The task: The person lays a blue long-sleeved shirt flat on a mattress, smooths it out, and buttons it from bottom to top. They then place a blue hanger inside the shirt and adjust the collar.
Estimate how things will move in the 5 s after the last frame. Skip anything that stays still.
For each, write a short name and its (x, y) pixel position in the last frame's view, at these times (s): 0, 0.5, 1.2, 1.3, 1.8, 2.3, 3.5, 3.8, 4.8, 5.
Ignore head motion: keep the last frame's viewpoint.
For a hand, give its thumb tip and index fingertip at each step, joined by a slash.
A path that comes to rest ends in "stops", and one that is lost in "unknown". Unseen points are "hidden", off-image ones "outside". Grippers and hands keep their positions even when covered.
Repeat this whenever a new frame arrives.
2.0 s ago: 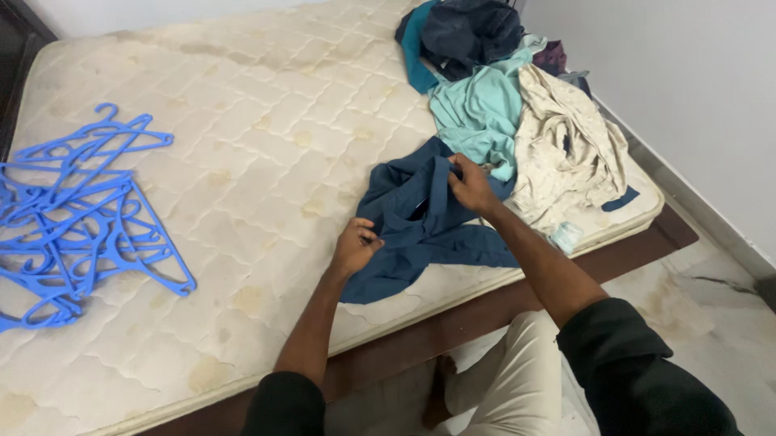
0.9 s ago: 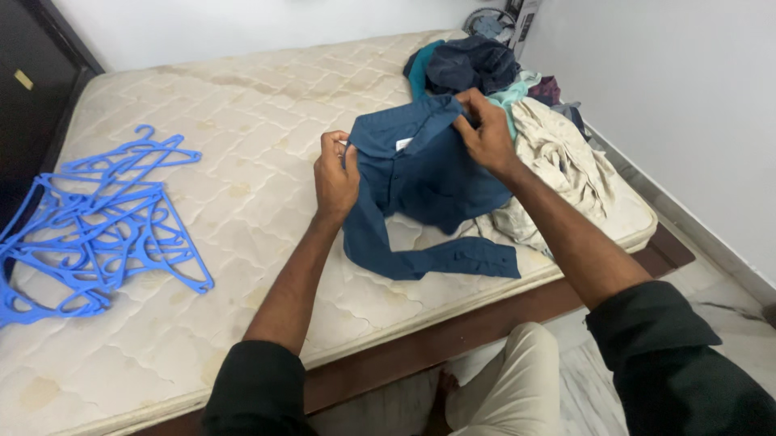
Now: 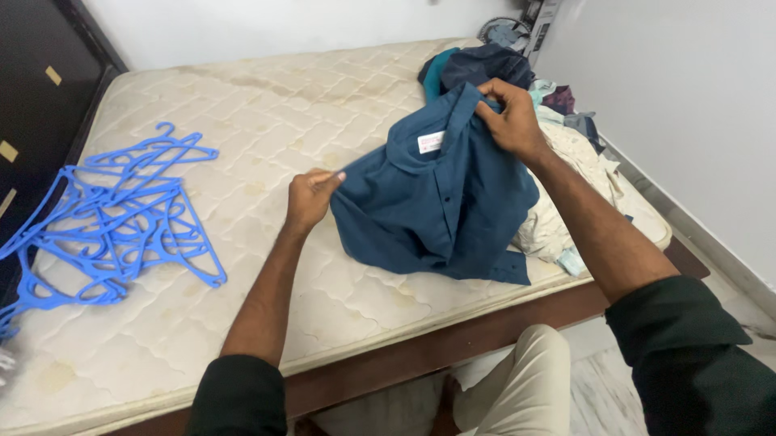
blue long-sleeved button-up shirt: (443, 200) (378, 204) (355, 198) (349, 193) (356, 190) (349, 188) (336, 181) (346, 196) (345, 200) (342, 201)
left hand: (341, 176)/(339, 175) (249, 98)/(251, 106) (197, 119)/(201, 114) (182, 109)/(186, 101) (200, 115)/(183, 88) (147, 74)/(151, 71) (219, 95)/(201, 77) (296, 207)/(274, 180) (330, 291)/(321, 275) (333, 288)/(326, 276)
right hand: (473, 101)/(473, 96) (440, 153)/(468, 145) (450, 87)/(447, 76) (442, 77)/(446, 70) (457, 86)/(480, 59) (448, 67)/(470, 67) (406, 55)/(399, 47) (370, 182)/(377, 159) (384, 275)/(400, 253) (372, 284)/(391, 266)

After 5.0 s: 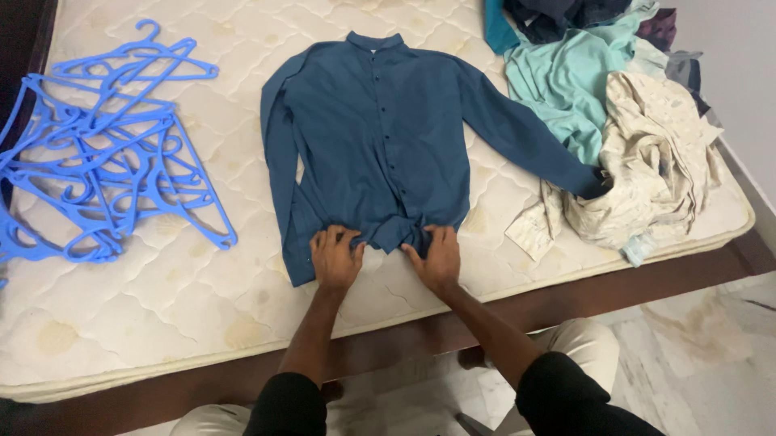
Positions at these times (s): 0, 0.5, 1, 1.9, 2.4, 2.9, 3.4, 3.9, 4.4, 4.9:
blue long-sleeved button-up shirt: (381, 145) (382, 147) (382, 159) (393, 159) (384, 157) (387, 149) (389, 161) stops
left hand: (364, 246)/(357, 232) (323, 225)/(321, 224) (314, 257)/(293, 234) (321, 257)/(305, 218) (303, 234)/(300, 230) (259, 235)/(267, 231) (281, 259)/(268, 258) (286, 258)/(277, 256) (286, 280)/(276, 264) (277, 281)/(277, 265)
right hand: (408, 246)/(431, 227) (440, 225)/(448, 232) (454, 245)/(471, 227) (441, 264)/(452, 253) (462, 243)/(462, 250) (511, 223)/(509, 233) (502, 245)/(498, 241) (511, 240)/(505, 241) (498, 248)/(504, 233) (494, 255)/(496, 257)

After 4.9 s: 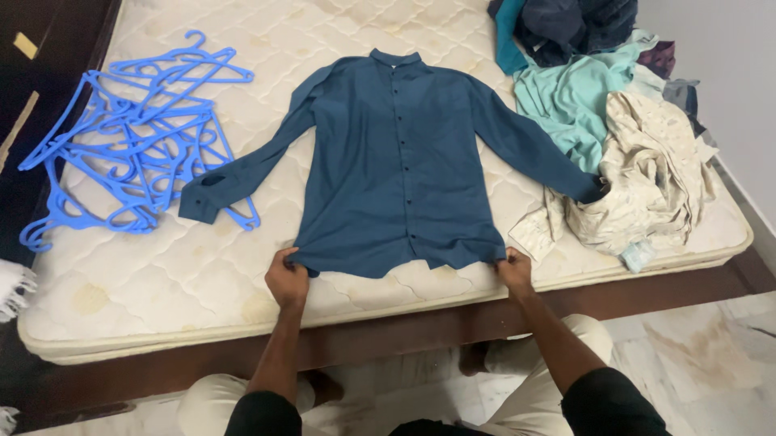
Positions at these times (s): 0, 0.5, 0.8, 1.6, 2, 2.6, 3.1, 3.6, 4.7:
left hand: (292, 264)/(294, 249) (305, 263)/(279, 247) (319, 268)/(306, 258) (298, 258)/(300, 262) (286, 263)/(290, 263) (345, 268)/(341, 282) (343, 207)/(341, 204) (344, 300)/(342, 272) (296, 292)/(293, 296)
right hand: (495, 256)/(497, 257) (512, 255)/(514, 249) (492, 266)/(494, 258) (492, 261)/(493, 264) (520, 263)/(514, 261) (496, 264)/(467, 289) (473, 225)/(466, 226) (455, 274)/(447, 249) (516, 277)/(521, 281)

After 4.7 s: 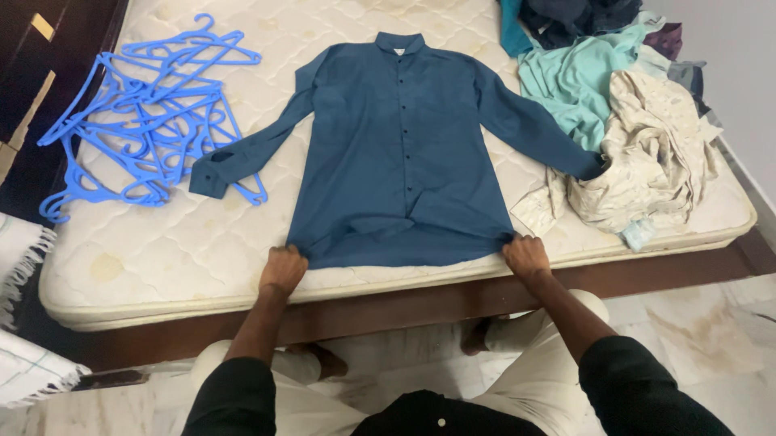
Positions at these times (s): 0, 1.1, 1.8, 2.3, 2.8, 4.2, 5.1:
left hand: (295, 264)/(293, 269) (385, 246)/(385, 241) (393, 254)/(392, 244) (390, 252)/(388, 242) (412, 274)/(407, 274) (408, 245)/(409, 250) (409, 248)/(409, 252)
right hand: (510, 251)/(515, 256) (428, 244)/(431, 215) (428, 240)/(429, 224) (429, 242)/(439, 234) (419, 267)/(433, 268) (414, 250)/(418, 251) (413, 250)/(418, 250)

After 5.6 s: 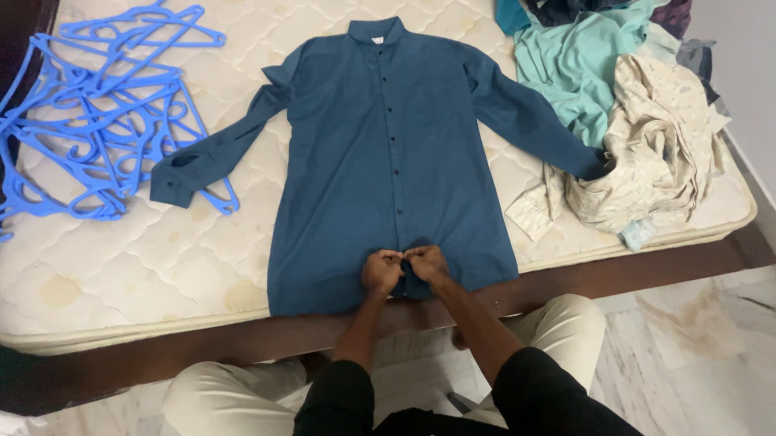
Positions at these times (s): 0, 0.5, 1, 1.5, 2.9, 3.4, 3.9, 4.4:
blue long-sleeved button-up shirt: (394, 155) (394, 154) (394, 154) (398, 157) (398, 171) stops
left hand: (400, 254)/(399, 258) (400, 254)/(400, 258) (393, 254)/(394, 250) (278, 258)/(255, 255) (390, 250)/(388, 242) (401, 243)/(400, 245) stops
right hand: (409, 256)/(408, 256) (409, 257)/(408, 255) (413, 242)/(415, 250) (500, 234)/(518, 224) (412, 242)/(414, 234) (409, 245)/(411, 244) stops

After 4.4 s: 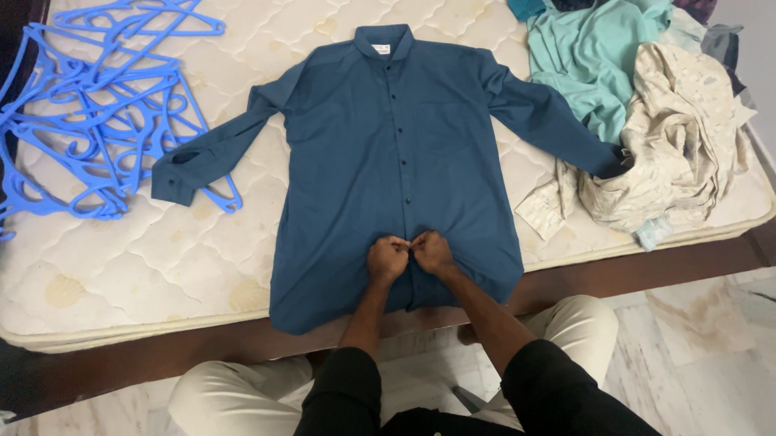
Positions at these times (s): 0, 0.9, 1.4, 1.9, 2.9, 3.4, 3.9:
blue long-sleeved button-up shirt: (403, 170) (402, 165) (404, 172) (409, 176) (409, 202) (405, 195) (404, 195)
left hand: (406, 244)/(405, 245) (414, 254)/(407, 246) (317, 255)/(302, 244) (288, 289)/(275, 293) (298, 327)/(279, 335) (401, 233)/(405, 235) (406, 234)/(408, 237)
right hand: (414, 245)/(415, 245) (416, 236)/(420, 237) (483, 228)/(499, 220) (516, 253)/(524, 255) (514, 281)/(535, 265) (420, 228)/(417, 226) (416, 235)/(416, 234)

